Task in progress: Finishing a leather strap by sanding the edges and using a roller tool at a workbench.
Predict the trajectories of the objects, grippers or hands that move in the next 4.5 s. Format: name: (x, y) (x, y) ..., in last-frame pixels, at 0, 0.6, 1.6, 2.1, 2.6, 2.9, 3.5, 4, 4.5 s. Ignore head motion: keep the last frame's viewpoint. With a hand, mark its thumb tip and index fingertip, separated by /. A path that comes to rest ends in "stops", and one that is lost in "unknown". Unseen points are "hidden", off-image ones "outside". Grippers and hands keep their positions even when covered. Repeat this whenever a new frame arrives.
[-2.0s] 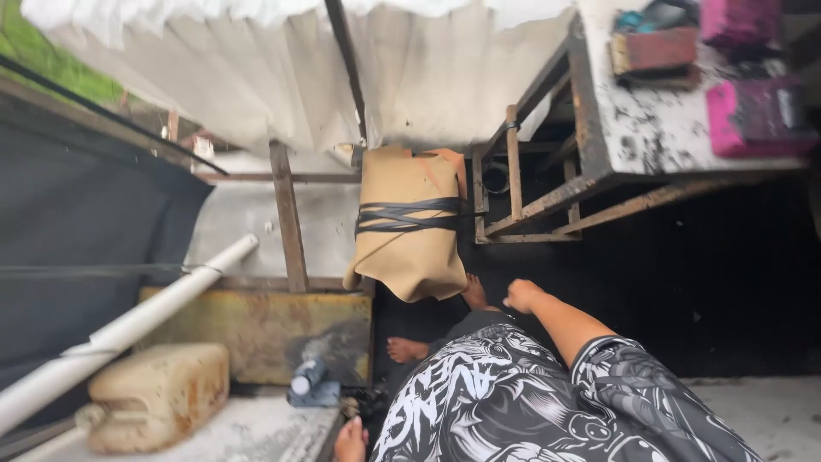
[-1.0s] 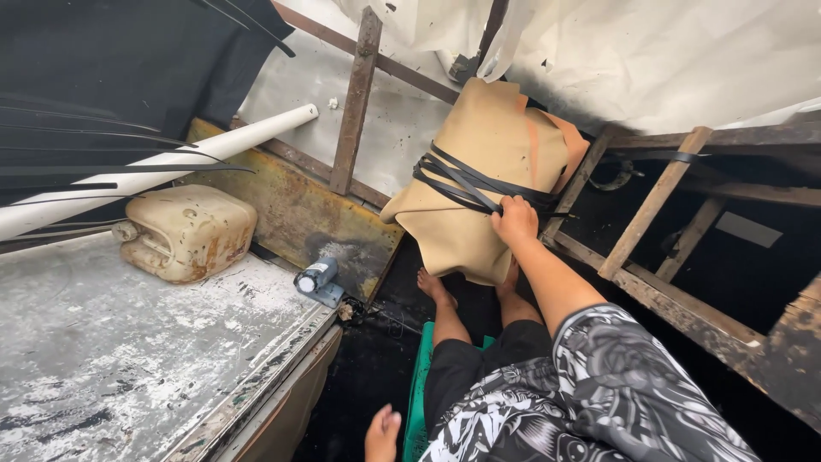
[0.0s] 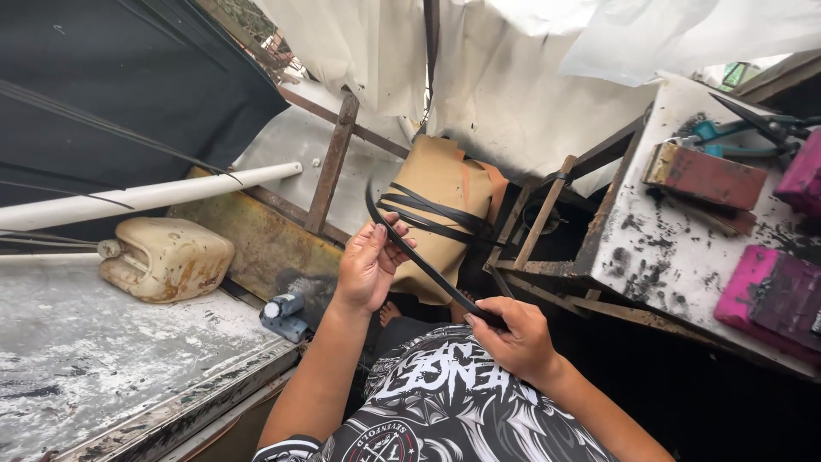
long black leather strap: (413, 255) (420, 257) (432, 289) (629, 296) (798, 365) outside (675, 274) (612, 276) (634, 294)
wide reddish-brown sanding block: (706, 177) (706, 177) (706, 177) (706, 177) (706, 177) (706, 177) (706, 177) (715, 182) outside
left hand: (380, 227)/(394, 215) (376, 228)/(381, 211) (378, 219)/(390, 213) (665, 228)/(673, 215) outside/(812, 223) (746, 325)/(754, 322) (565, 408)/(578, 398) (559, 340)/(553, 329) (585, 370)/(587, 338)
right hand: (472, 316)/(476, 308) (510, 326)/(499, 316) (532, 411)/(520, 397) (612, 458)/(595, 446) outside outside (818, 136)/(819, 96) (747, 216)/(742, 172) outside

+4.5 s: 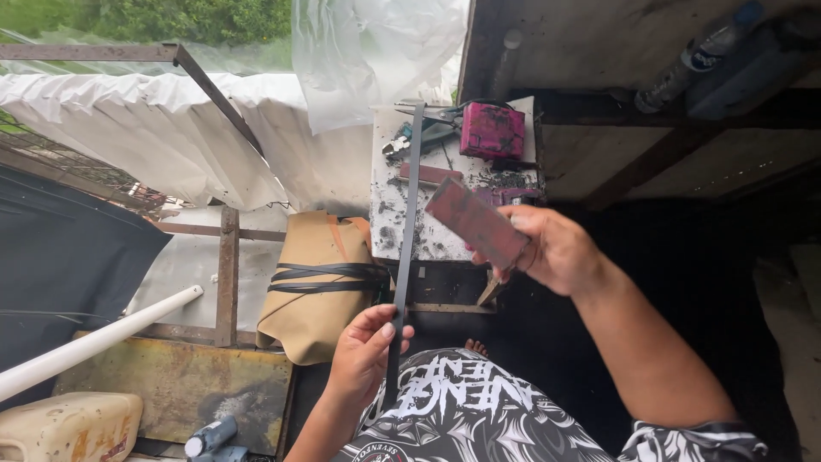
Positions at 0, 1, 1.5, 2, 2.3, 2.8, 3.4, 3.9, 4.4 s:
long black leather strap: (405, 257) (401, 237) (409, 224) (403, 239) (406, 246) (401, 265) (399, 291) (401, 278) (395, 294)
wide reddish-brown sanding block: (476, 223) (428, 261) (410, 273) (389, 346) (382, 372) (403, 297) (412, 271) (396, 314) (409, 284)
left hand: (391, 330)/(392, 307) (385, 332)/(385, 288) (391, 337)/(390, 293) (388, 343)/(389, 314) (386, 344)/(392, 300) (377, 361)/(389, 314) (386, 357)/(391, 308) (368, 359)/(387, 322) (388, 359)/(386, 303)
right hand: (518, 220)/(479, 230) (439, 307)/(444, 259) (422, 324)/(417, 294) (415, 356)/(404, 333) (413, 370)/(403, 346) (428, 325)/(419, 300) (428, 313)/(423, 285) (424, 336)/(418, 312) (430, 318)/(424, 289)

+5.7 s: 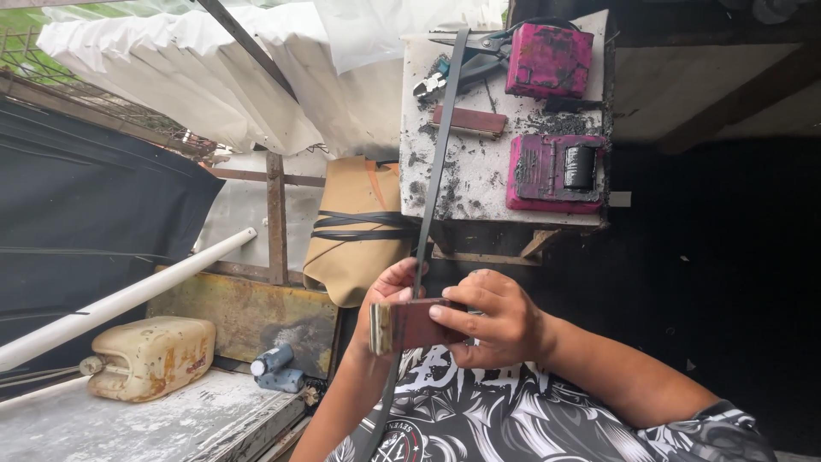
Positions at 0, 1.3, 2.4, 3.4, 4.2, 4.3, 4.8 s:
long black leather strap: (419, 267) (419, 280) (424, 273) (432, 249) (424, 271) (428, 272) (432, 280)
wide reddish-brown sanding block: (417, 325) (433, 272) (426, 323) (431, 291) (423, 334) (424, 340) (461, 244)
left hand: (412, 296)/(415, 266) (408, 320)/(421, 277) (410, 308)/(417, 291) (413, 312)/(419, 294) (414, 317)/(417, 285) (414, 318)/(417, 288) (413, 343)/(426, 291)
right hand: (447, 326)/(433, 304) (461, 296)/(451, 274) (459, 331)/(446, 305) (465, 311)/(459, 284) (456, 343)/(442, 317) (457, 345)/(443, 322) (478, 280)/(475, 252)

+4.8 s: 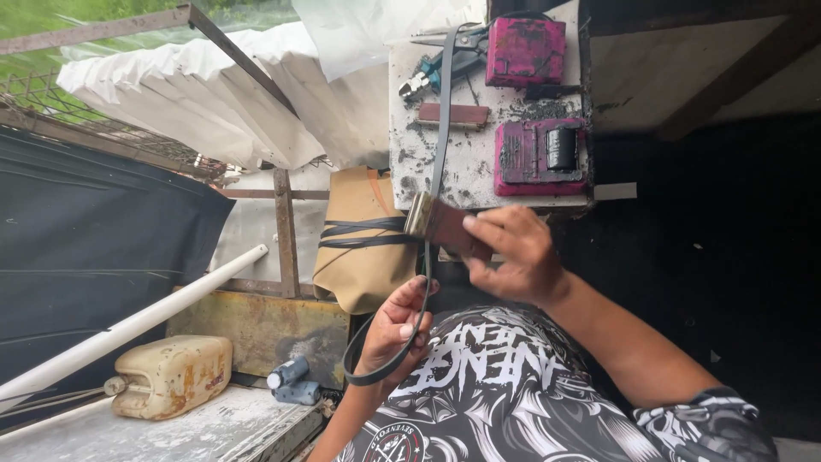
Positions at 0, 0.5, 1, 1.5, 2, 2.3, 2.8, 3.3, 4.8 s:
long black leather strap: (427, 267) (428, 251) (431, 263) (428, 252) (435, 254) (430, 251) (444, 235) (442, 260) (433, 252)
wide reddish-brown sanding block: (450, 227) (424, 301) (449, 231) (420, 323) (456, 221) (445, 238) (433, 267) (451, 228) (432, 285)
left hand: (412, 329)/(423, 279) (410, 312)/(415, 281) (415, 325)/(424, 275) (417, 317)/(417, 277) (417, 318)/(426, 269) (416, 311)/(421, 284) (421, 297)/(430, 254) (422, 317)/(430, 268) (428, 300)/(423, 268)
right hand: (470, 262)/(463, 233) (454, 315)/(442, 285) (464, 273)/(460, 247) (454, 328)/(436, 302) (470, 270)/(461, 246) (464, 270)/(457, 246) (465, 281)/(450, 261) (473, 271)/(460, 247) (462, 305)/(449, 279)

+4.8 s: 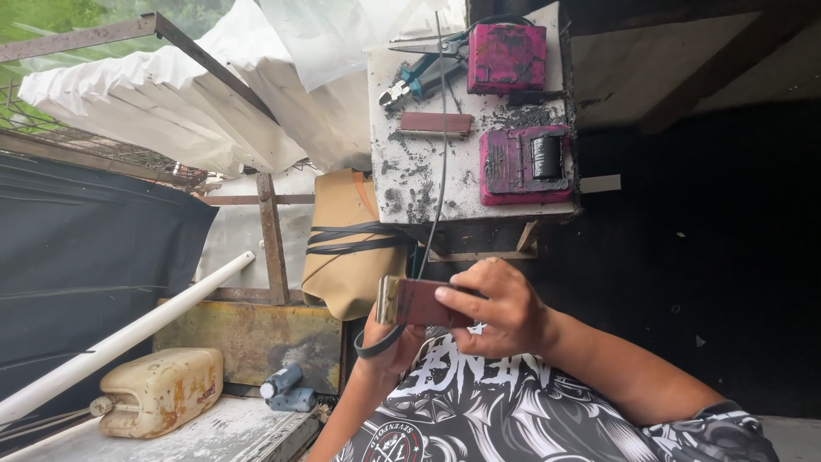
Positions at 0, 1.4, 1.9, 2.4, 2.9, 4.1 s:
long black leather strap: (423, 263) (420, 305) (426, 278) (423, 312) (424, 274) (413, 313)
wide reddish-brown sanding block: (423, 303) (433, 279) (429, 315) (434, 280) (419, 309) (434, 278)
left hand: (420, 313)/(414, 280) (412, 324)/(421, 291) (392, 302)/(417, 282) (422, 335)/(422, 282) (414, 311)/(416, 272) (410, 318)/(415, 272)
right hand: (454, 321)/(440, 296) (460, 304)/(453, 279) (457, 334)/(441, 313) (464, 307)/(449, 282) (453, 316)/(437, 299) (462, 300)/(447, 278)

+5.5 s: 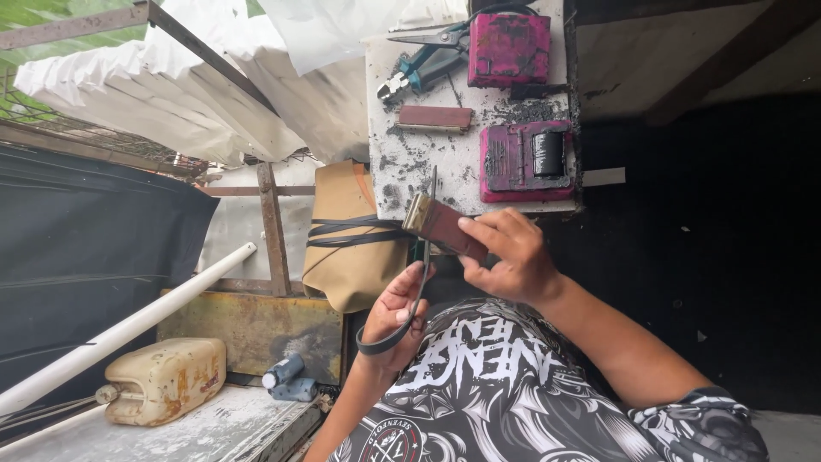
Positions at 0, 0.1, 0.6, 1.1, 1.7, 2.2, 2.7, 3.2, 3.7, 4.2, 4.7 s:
long black leather strap: (410, 318) (404, 312) (398, 341) (405, 340) (403, 346) (386, 353) (393, 337) (451, 310) (444, 282) (579, 316) (550, 306)
wide reddish-brown sanding block: (448, 227) (439, 249) (424, 296) (440, 250) (433, 253) (403, 163) (426, 127) stops
left hand: (407, 310)/(418, 264) (410, 296)/(420, 268) (421, 330)/(414, 260) (413, 320)/(413, 283) (408, 335)/(414, 289) (384, 355)/(389, 297) (391, 334)/(407, 277) (455, 328)/(447, 321) (307, 266)/(315, 263) (573, 328)/(564, 294) (521, 320)/(510, 274)
right hand: (464, 261)/(458, 233) (460, 277)/(450, 249) (458, 305)/(443, 284) (464, 290)/(450, 269) (457, 289)/(441, 269) (425, 199)/(428, 168) (410, 267)/(397, 249) (472, 307)/(454, 300) (572, 308)/(559, 310) (601, 327)/(593, 323) (644, 310)/(635, 311)

